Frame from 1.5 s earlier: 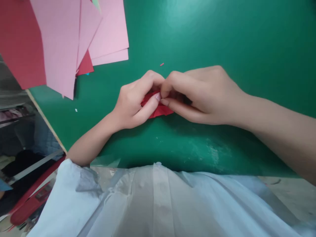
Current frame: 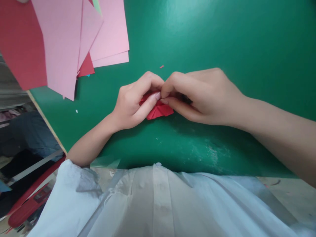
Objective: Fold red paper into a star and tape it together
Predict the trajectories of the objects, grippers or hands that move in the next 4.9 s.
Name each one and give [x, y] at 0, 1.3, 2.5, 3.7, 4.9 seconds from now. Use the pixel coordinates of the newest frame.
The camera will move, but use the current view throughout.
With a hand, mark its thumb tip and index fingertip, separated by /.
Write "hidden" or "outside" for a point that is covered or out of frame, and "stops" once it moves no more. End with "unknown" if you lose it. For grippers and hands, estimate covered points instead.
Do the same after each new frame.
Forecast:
folded red paper star: [159, 106] [159, 104] [161, 95] [164, 95] [167, 95]
left hand: [159, 91]/[167, 93] [165, 100]/[169, 89] [141, 82]/[162, 68] [163, 92]/[161, 82] [164, 96]/[167, 82]
right hand: [168, 95]/[164, 99] [167, 93]/[168, 95] [169, 83]/[177, 85] [170, 87]/[172, 86] [175, 89]/[171, 88]

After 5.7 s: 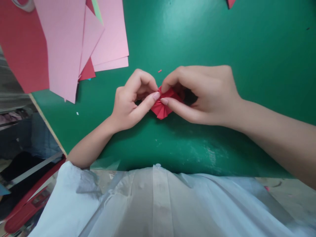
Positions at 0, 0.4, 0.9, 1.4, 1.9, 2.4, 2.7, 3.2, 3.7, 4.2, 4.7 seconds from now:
left hand: [162, 96]/[159, 92] [166, 101]/[160, 100] [171, 110]/[156, 105] [171, 109]/[158, 106] [168, 105]/[159, 102] [162, 102]/[159, 90] [162, 97]/[160, 87] [160, 93]/[161, 87] [156, 94]/[163, 96] [154, 91]/[159, 91] [156, 92]/[156, 92]
right hand: [164, 99]/[165, 98] [165, 93]/[166, 99] [163, 96]/[167, 100] [166, 97]/[168, 100] [164, 97]/[169, 101] [167, 97]/[164, 98] [171, 94]/[163, 97] [171, 91]/[163, 92] [168, 92]/[164, 89] [169, 94]/[163, 87] [165, 88]/[161, 87]

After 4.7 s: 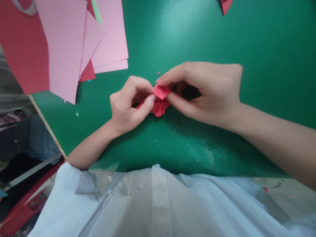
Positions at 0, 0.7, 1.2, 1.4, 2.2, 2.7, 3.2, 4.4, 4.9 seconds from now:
folded red paper star: [160, 101] [165, 103] stops
left hand: [155, 94]/[155, 94] [165, 103]/[159, 88] [171, 105]/[161, 91] [170, 109]/[162, 90] [167, 106]/[162, 92] [164, 102]/[162, 91] [163, 100]/[159, 92] [165, 103]/[157, 102] [162, 97]/[155, 98]
right hand: [164, 89]/[160, 89] [163, 86]/[162, 90] [162, 90]/[166, 94] [164, 89]/[167, 94] [162, 90]/[163, 96] [168, 87]/[167, 92] [161, 92]/[161, 96] [162, 92]/[160, 94] [159, 102]/[157, 93]

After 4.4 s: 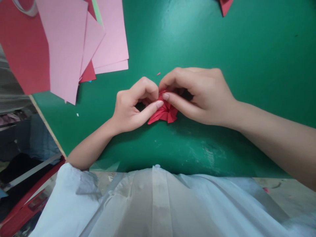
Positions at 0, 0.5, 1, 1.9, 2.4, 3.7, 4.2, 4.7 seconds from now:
folded red paper star: [165, 107] [164, 105] [165, 104] [164, 103] [166, 102] [164, 102] [167, 101] [167, 100]
left hand: [166, 104]/[157, 103] [162, 98]/[155, 99] [160, 98]/[157, 97] [158, 100]/[158, 97] [157, 97]/[157, 103] [154, 96]/[157, 96] [154, 93]/[155, 92] [152, 90]/[156, 90]
right hand: [163, 93]/[160, 95] [160, 103]/[157, 94] [167, 100]/[163, 93] [165, 98]/[157, 90] [165, 96]/[158, 96] [162, 97]/[160, 93] [166, 92]/[161, 89] [160, 95]/[161, 89]

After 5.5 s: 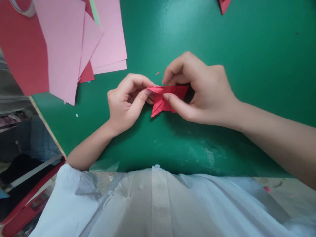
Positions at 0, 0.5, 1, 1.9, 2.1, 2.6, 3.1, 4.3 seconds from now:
left hand: [154, 89]/[154, 87] [154, 94]/[156, 88] [161, 97]/[158, 97] [157, 90]/[155, 94] [155, 89]/[152, 93] [152, 89]/[151, 87] [158, 98]/[150, 87] [149, 90]/[154, 93]
right hand: [167, 95]/[169, 89] [167, 96]/[169, 89] [164, 96]/[156, 98] [169, 100]/[177, 91] [170, 101]/[179, 92] [168, 98]/[175, 92] [165, 99]/[171, 90] [162, 95]/[165, 77]

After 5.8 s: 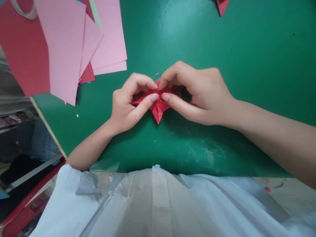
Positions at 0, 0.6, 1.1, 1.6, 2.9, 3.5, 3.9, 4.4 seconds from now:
left hand: [157, 95]/[158, 90] [159, 97]/[157, 88] [158, 97]/[158, 89] [158, 97]/[158, 89] [159, 98]/[158, 93] [164, 105]/[155, 92] [155, 98]/[158, 87] [156, 97]/[156, 91]
right hand: [163, 94]/[160, 92] [162, 94]/[161, 91] [162, 94]/[162, 93] [161, 94]/[161, 91] [170, 90]/[166, 94] [164, 93]/[166, 96] [164, 95]/[162, 98] [164, 96]/[153, 94]

